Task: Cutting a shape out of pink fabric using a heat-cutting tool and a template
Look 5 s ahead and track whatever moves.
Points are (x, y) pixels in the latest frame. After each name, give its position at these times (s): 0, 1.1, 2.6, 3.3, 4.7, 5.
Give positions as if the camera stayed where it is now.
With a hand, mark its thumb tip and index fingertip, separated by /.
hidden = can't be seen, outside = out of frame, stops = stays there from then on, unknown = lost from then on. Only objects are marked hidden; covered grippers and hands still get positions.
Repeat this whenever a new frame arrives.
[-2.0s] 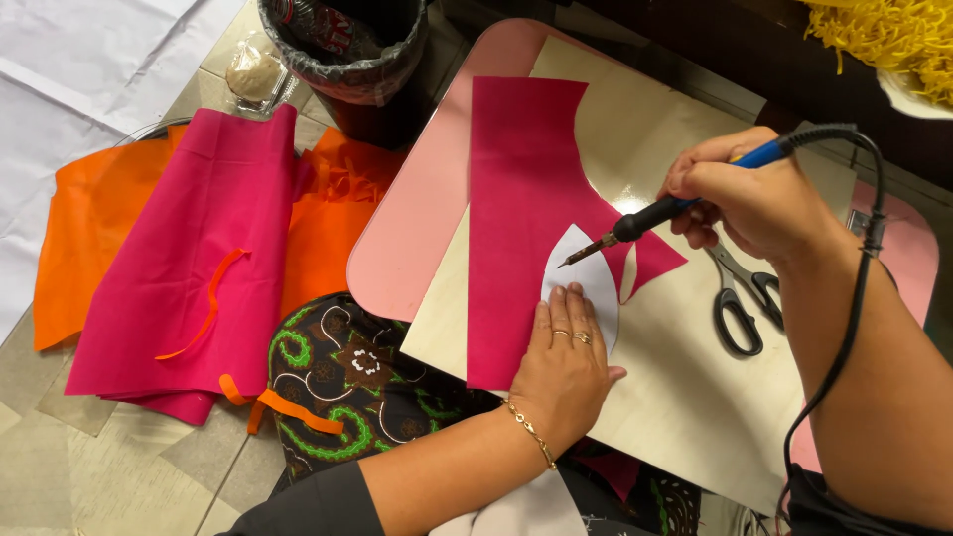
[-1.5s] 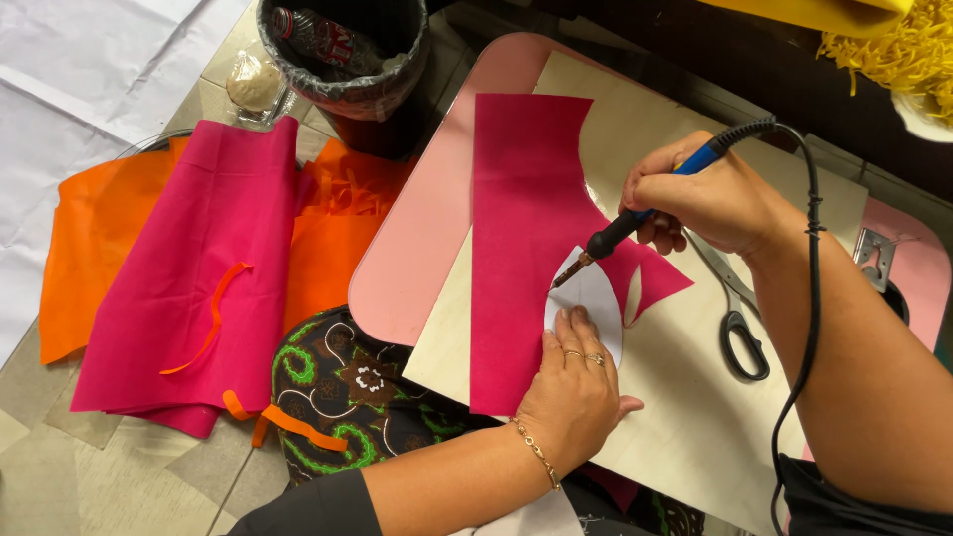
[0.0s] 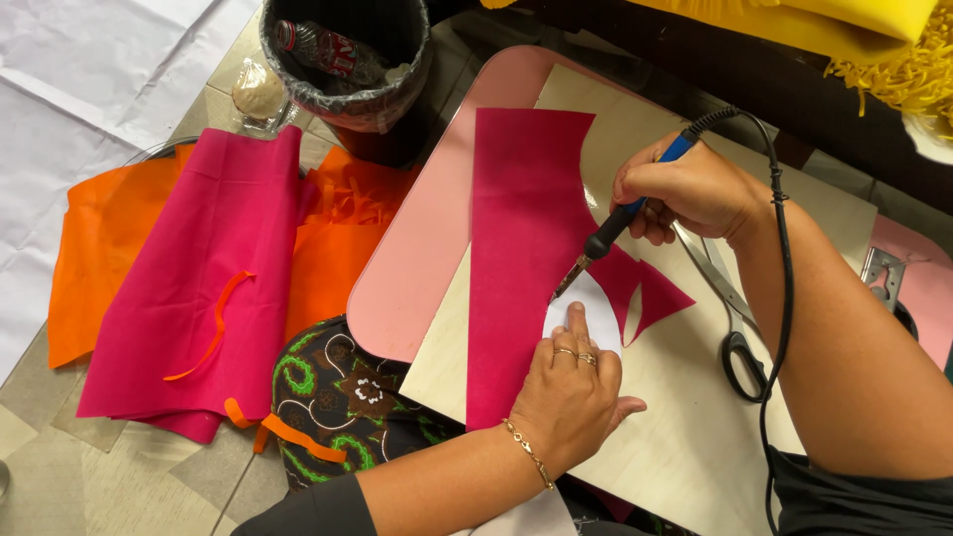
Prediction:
blue and black soldering iron: (625, 211) (633, 201) (645, 191) (651, 185) (662, 178) (663, 178)
left hand: (642, 404)/(588, 369) (651, 402)/(590, 345) (653, 383)/(591, 301) (651, 383)/(591, 298) stops
right hand: (624, 196)/(621, 217) (632, 183)/(631, 198) (650, 169)/(643, 185) (656, 162)/(647, 182) (666, 154)/(660, 174) (669, 154)/(661, 172)

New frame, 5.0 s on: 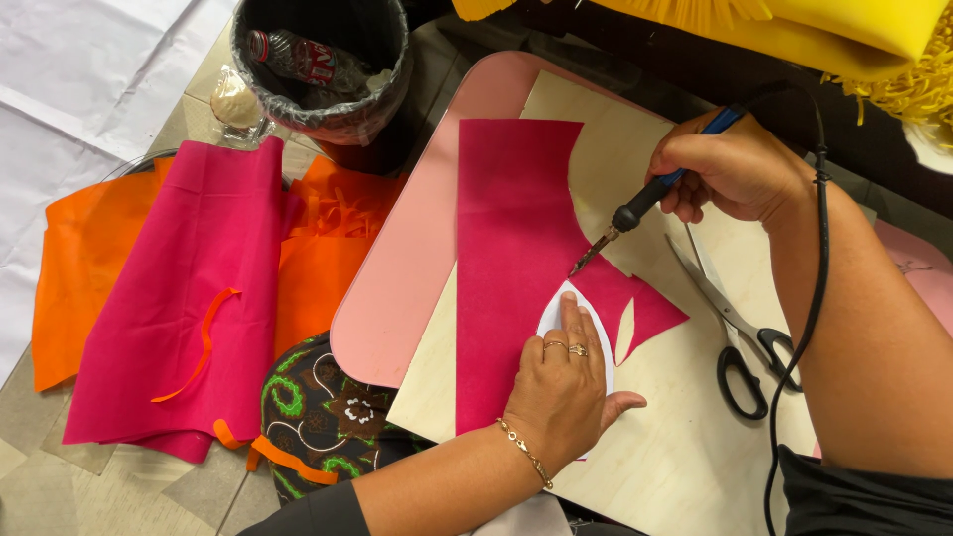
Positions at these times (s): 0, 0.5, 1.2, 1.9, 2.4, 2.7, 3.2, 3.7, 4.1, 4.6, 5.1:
blue and black soldering iron: (654, 191) (942, 368) (924, 344) (895, 360) stops
white petal-shaped paper template: (582, 329) (579, 348) (579, 369) (584, 377) (564, 368) (565, 366) (568, 369) (584, 372) (589, 380) (594, 384) (599, 387)
pink fabric piece with curved cutouts: (515, 265) (515, 265) (515, 265) (515, 265) (536, 281) (531, 280) (531, 281) (533, 280) (538, 276) (541, 277) (532, 286)
left hand: (645, 399)/(582, 310) (606, 359)/(573, 305) (575, 348)/(574, 304) (584, 358)/(583, 313) (532, 310)/(539, 259) (520, 299)/(533, 251) (511, 300)/(529, 250) (522, 307)/(529, 250) (519, 306)/(527, 250) (565, 276)/(590, 252) (598, 285)/(583, 213)
right hand: (660, 166)/(652, 184) (919, 368)/(916, 337) (943, 375)/(900, 356) (871, 375)/(881, 350) (566, 392)/(573, 352) (568, 394)/(574, 352) (567, 391)/(579, 353) (542, 369)/(549, 315) (549, 386)/(553, 331) (547, 397)/(553, 342) (545, 410)/(551, 356)

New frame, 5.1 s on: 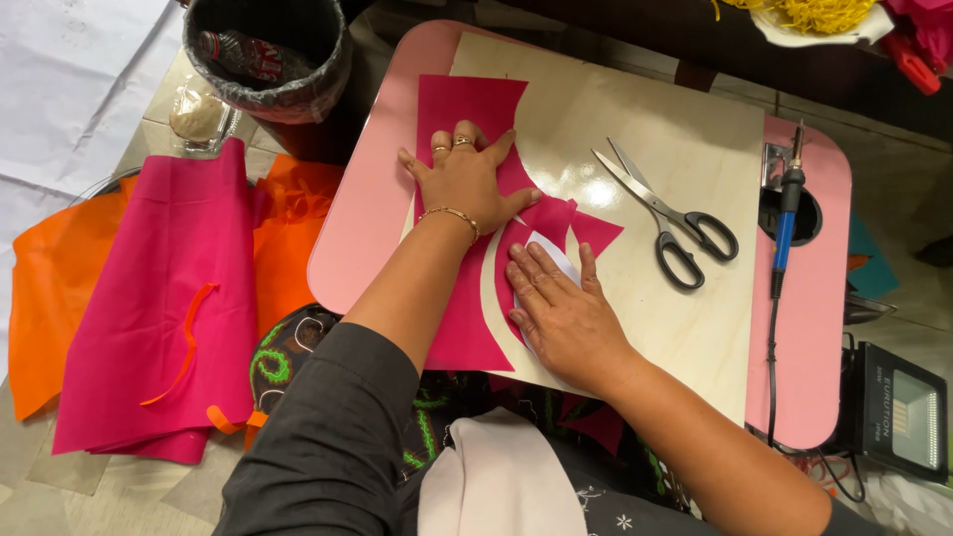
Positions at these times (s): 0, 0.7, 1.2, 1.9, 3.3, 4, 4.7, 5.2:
white petal-shaped paper template: (551, 283) (593, 382) (628, 362) stops
pink fabric petal: (509, 278) (539, 298) (535, 301) (534, 288) (537, 287) (541, 357) outside outside
left hand: (534, 193)/(511, 136) (528, 296)/(518, 250) (547, 305)/(534, 246) (544, 305)/(531, 245) (546, 310)/(524, 238) (470, 252)/(459, 204) (475, 251)/(464, 201) (479, 250)/(476, 200)
right hand: (508, 312)/(505, 265) (558, 353)/(589, 300) (584, 253)/(596, 235) (544, 209)/(544, 187) (538, 194)/(540, 180) (547, 410)/(532, 400) outside (899, 104)/(886, 56)

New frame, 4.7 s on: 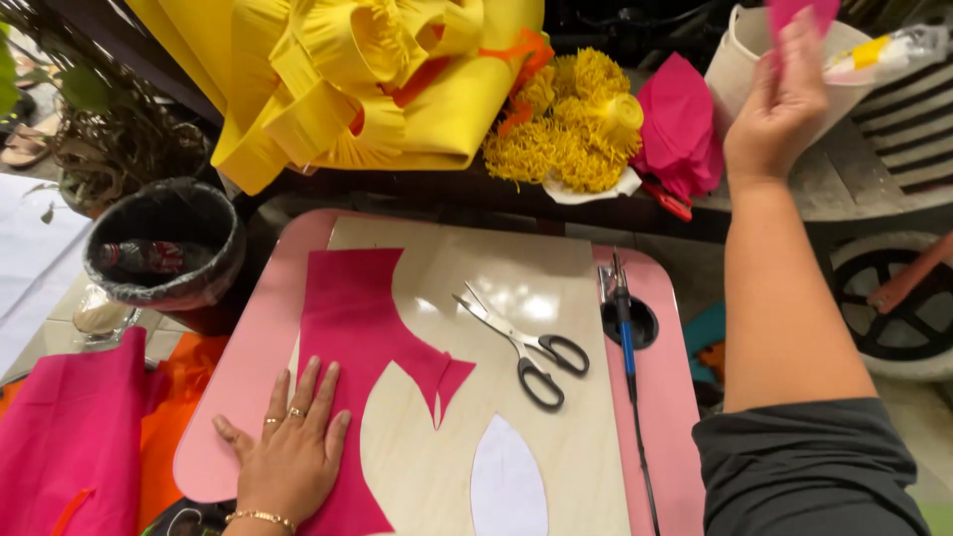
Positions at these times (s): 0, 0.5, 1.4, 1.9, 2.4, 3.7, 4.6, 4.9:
white petal-shaped paper template: (508, 484) (508, 484) (360, 328) (361, 345) (375, 339) stops
pink fabric piece with curved cutouts: (354, 357) (352, 357) (362, 420) (363, 426) (369, 428) (364, 439) (357, 429) (359, 429)
pink fabric petal: (800, 21) (664, 111) hidden hidden hidden hidden hidden hidden
left hand: (346, 412)/(338, 365) (348, 411)/(346, 363) (356, 404)/(343, 352) (346, 413)/(332, 358) (365, 377)/(373, 335) (379, 387)/(369, 330) (374, 357)/(365, 308) (374, 357)/(367, 308)
right hand: (773, 53)/(789, 19) (637, 249)/(614, 220) (396, 396)/(371, 379) (370, 399)/(365, 350) (420, 398)/(408, 372) (404, 408)/(385, 368) (391, 421)/(376, 380) (392, 420)/(391, 360)

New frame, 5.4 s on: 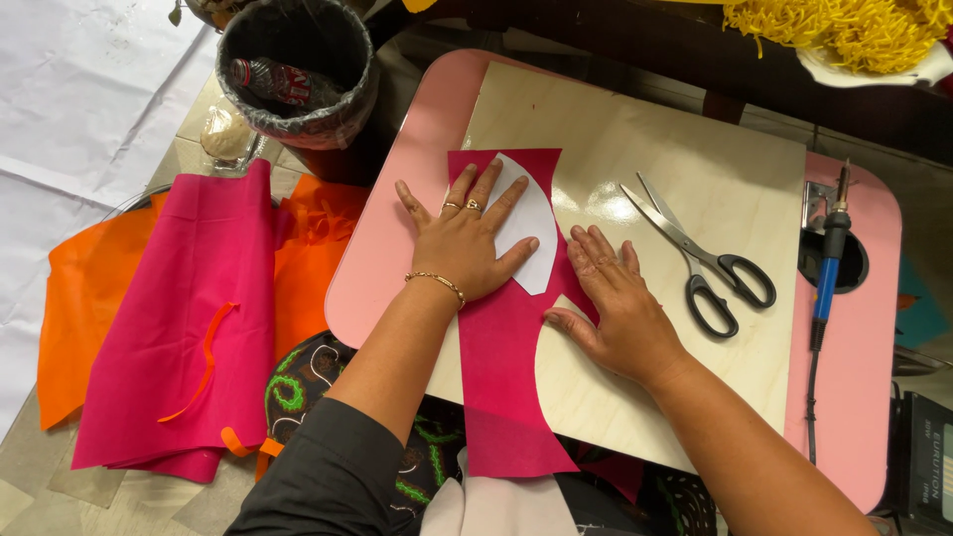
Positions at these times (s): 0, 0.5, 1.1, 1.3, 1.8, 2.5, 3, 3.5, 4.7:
left hand: (533, 239)/(525, 178) (534, 235)/(526, 177) (533, 235)/(525, 177) (532, 235)/(525, 177) (533, 236)/(523, 178) (508, 275)/(498, 220) (508, 282)/(498, 227) (507, 282)/(497, 229) (519, 266)/(498, 226)
right hand: (544, 314)/(564, 245) (545, 312)/(557, 255) (545, 312)/(558, 256) (545, 312)/(558, 256) (545, 310)/(551, 248) (544, 314)/(531, 269) (544, 317)/(533, 269) (564, 215)/(557, 192) (576, 292)/(571, 279)

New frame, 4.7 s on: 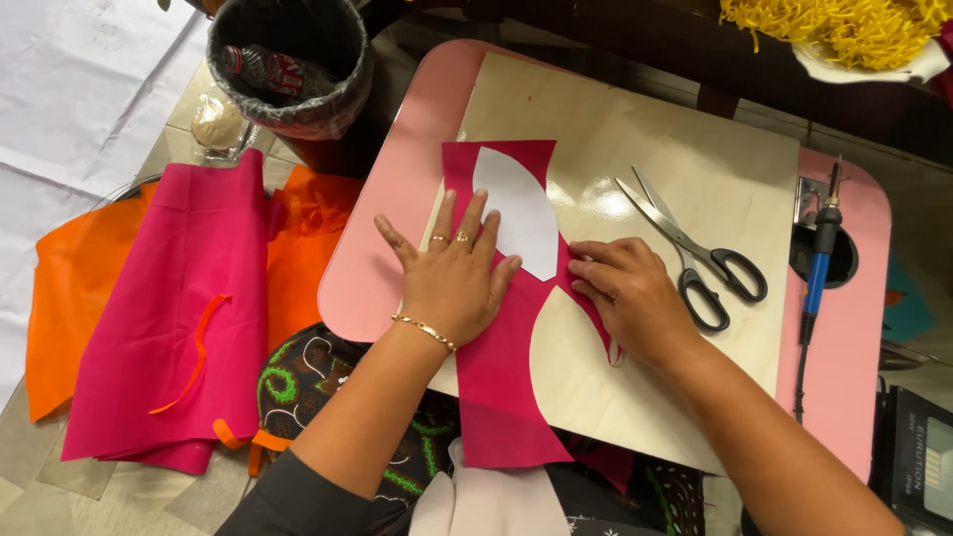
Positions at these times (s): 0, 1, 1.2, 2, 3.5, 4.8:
left hand: (515, 257)/(495, 216) (539, 238)/(512, 180) (538, 238)/(521, 179) (543, 236)/(523, 186) (540, 230)/(538, 180) (554, 245)/(534, 181)
right hand: (571, 283)/(567, 271) (577, 278)/(572, 273) (575, 279)/(571, 272) (577, 280)/(573, 274) (574, 278)/(571, 272) (805, 274)/(796, 255)

